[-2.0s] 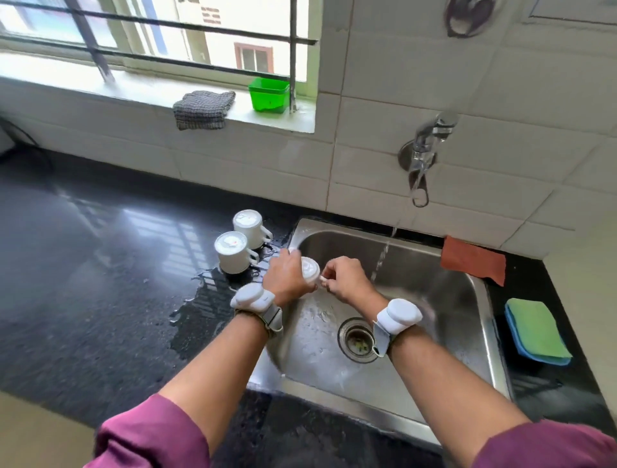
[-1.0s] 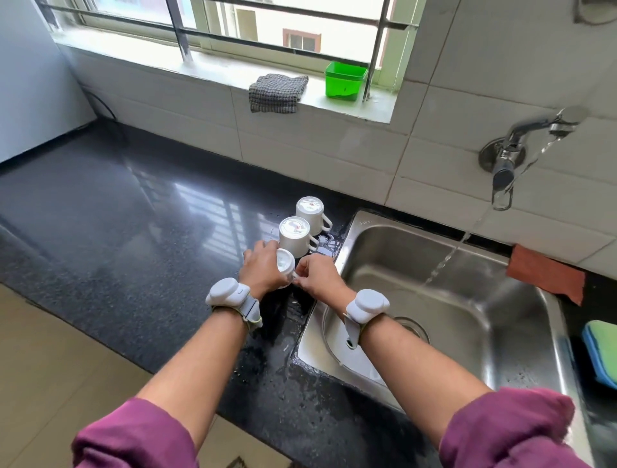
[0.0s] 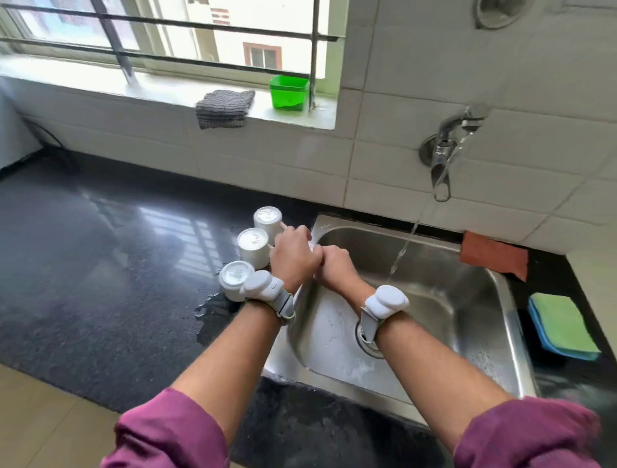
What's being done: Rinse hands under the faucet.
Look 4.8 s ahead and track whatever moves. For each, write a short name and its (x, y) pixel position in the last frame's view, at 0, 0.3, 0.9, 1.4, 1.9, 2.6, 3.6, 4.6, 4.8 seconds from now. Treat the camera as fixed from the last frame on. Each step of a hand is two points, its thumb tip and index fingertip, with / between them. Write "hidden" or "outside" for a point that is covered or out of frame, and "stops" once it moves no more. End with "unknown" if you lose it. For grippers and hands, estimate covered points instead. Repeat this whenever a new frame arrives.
left hand: (318, 245)/(310, 242) (380, 251)/(374, 254) (403, 221)/(416, 221) (402, 192)/(416, 207) (411, 172)/(433, 193) (410, 170)/(440, 189) (409, 251)/(409, 247) (437, 277)/(432, 260) (445, 277)/(438, 262)
right hand: (319, 265)/(318, 271) (380, 263)/(373, 267) (410, 226)/(403, 228) (423, 223)/(411, 220) (443, 214)/(445, 194) (441, 212)/(436, 194) (413, 251)/(410, 249) (462, 264)/(462, 249) (477, 252)/(479, 236)

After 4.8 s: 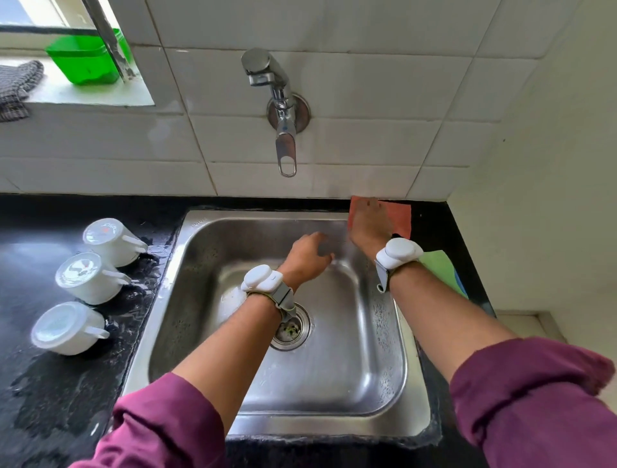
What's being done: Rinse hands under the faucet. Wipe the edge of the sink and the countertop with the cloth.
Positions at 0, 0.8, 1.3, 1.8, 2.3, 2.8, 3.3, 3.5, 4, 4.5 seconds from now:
orange cloth: (388, 215) (325, 215) (301, 237) (322, 211) (323, 206) (317, 205) (280, 204) (263, 203) (232, 203) (204, 207)
left hand: (331, 256)/(325, 239) (301, 236)/(301, 237) (288, 238)/(286, 231) (304, 208)/(298, 189) (341, 220)/(323, 201) (330, 219)/(316, 201) (293, 217)/(280, 200) (277, 217)/(264, 200) (245, 215)/(231, 199) (222, 215)/(197, 206)
right hand: (360, 222)/(362, 202) (322, 198)/(321, 199) (322, 226)/(319, 214) (336, 216)/(340, 197) (318, 232)/(323, 201) (307, 233)/(317, 201) (269, 234)/(280, 200) (252, 235)/(265, 199) (225, 235)/(232, 200) (210, 236)/(205, 205)

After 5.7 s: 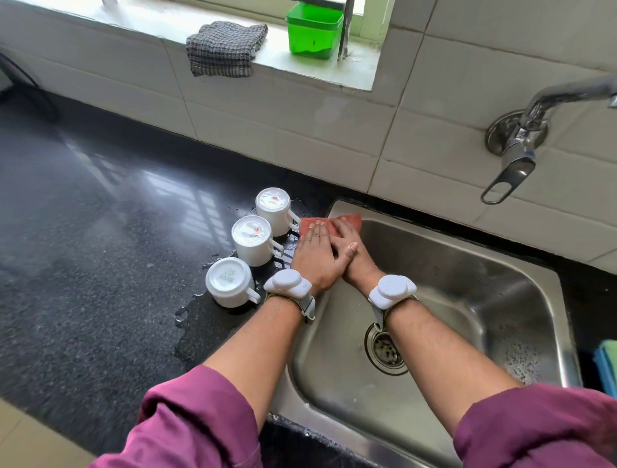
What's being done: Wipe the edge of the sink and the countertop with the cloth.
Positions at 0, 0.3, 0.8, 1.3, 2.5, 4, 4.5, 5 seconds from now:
orange cloth: (330, 226) (327, 230) (319, 248) (307, 278) (279, 342) (256, 410) (231, 382) (205, 337)
left hand: (351, 243)/(321, 221) (348, 250)/(319, 226) (341, 266)/(312, 240) (328, 302)/(299, 271) (290, 376)/(266, 332) (285, 467)/(246, 388) (237, 445)/(218, 357) (209, 367)/(192, 313)
right hand: (323, 245)/(318, 229) (319, 253)/(314, 244) (314, 271)/(309, 265) (300, 303)/(294, 294) (271, 377)/(268, 353) (245, 447)/(239, 399) (226, 411)/(216, 363) (194, 367)/(187, 323)

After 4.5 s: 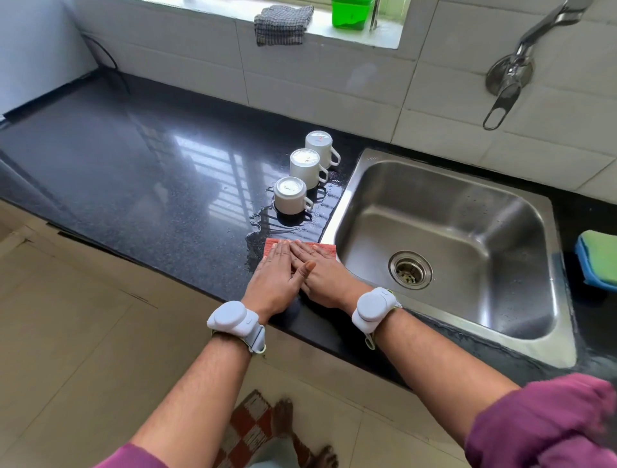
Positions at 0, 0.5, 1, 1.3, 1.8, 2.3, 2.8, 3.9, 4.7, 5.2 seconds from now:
orange cloth: (300, 249) (277, 226) (283, 246) (284, 255) (320, 281) (358, 299) (413, 319) (566, 370) (584, 355) (581, 331)
left hand: (315, 264)/(287, 239) (287, 231)/(264, 214) (259, 204)/(251, 227) (254, 213)/(256, 235) (295, 244)/(291, 264) (364, 272)/(359, 267) (438, 298)/(431, 288) (550, 341)/(530, 332) (564, 344)/(548, 324) (549, 320)/(525, 323)
right hand: (295, 273)/(285, 243) (268, 248)/(262, 219) (267, 269)/(257, 246) (259, 266)/(254, 238) (282, 305)/(274, 275) (326, 325)/(317, 296) (387, 333)/(381, 299) (496, 350)/(499, 311) (532, 331)/(541, 302) (528, 308)/(551, 281)

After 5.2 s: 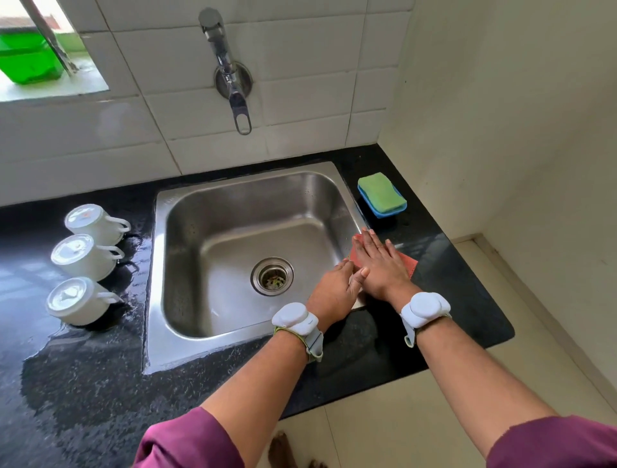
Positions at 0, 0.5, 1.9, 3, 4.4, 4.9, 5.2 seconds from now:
orange cloth: (389, 259) (381, 245) (337, 176) (249, 179) (254, 193) (275, 179) (305, 187)
left hand: (363, 271)/(355, 280) (366, 243)/(363, 239) (330, 163)/(329, 165) (219, 178)/(223, 187) (241, 178)/(238, 172) (254, 177)/(250, 174) (290, 195)/(277, 180)
right hand: (354, 264)/(356, 233) (353, 261)/(357, 228) (315, 186)/(327, 163) (226, 195)/(222, 175) (270, 184)/(258, 189) (292, 176)/(293, 164) (322, 174)/(315, 168)

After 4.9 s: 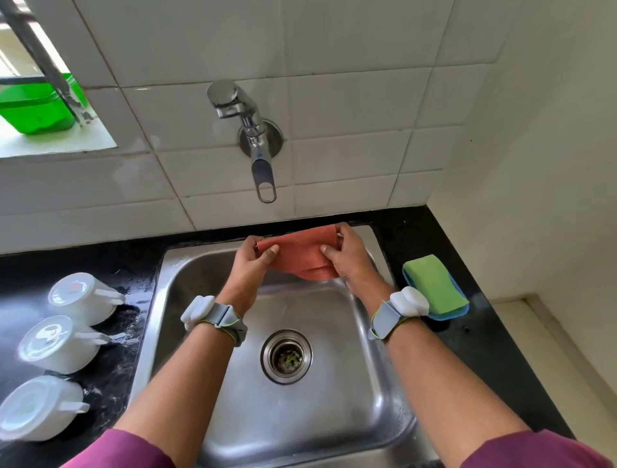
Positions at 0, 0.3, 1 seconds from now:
orange cloth: (301, 252) (336, 260) (351, 227)
left hand: (275, 249)/(271, 246) (317, 269)/(304, 247) (339, 238)/(334, 235)
right hand: (321, 249)/(323, 234) (358, 246)/(351, 238) (379, 229)/(377, 218)

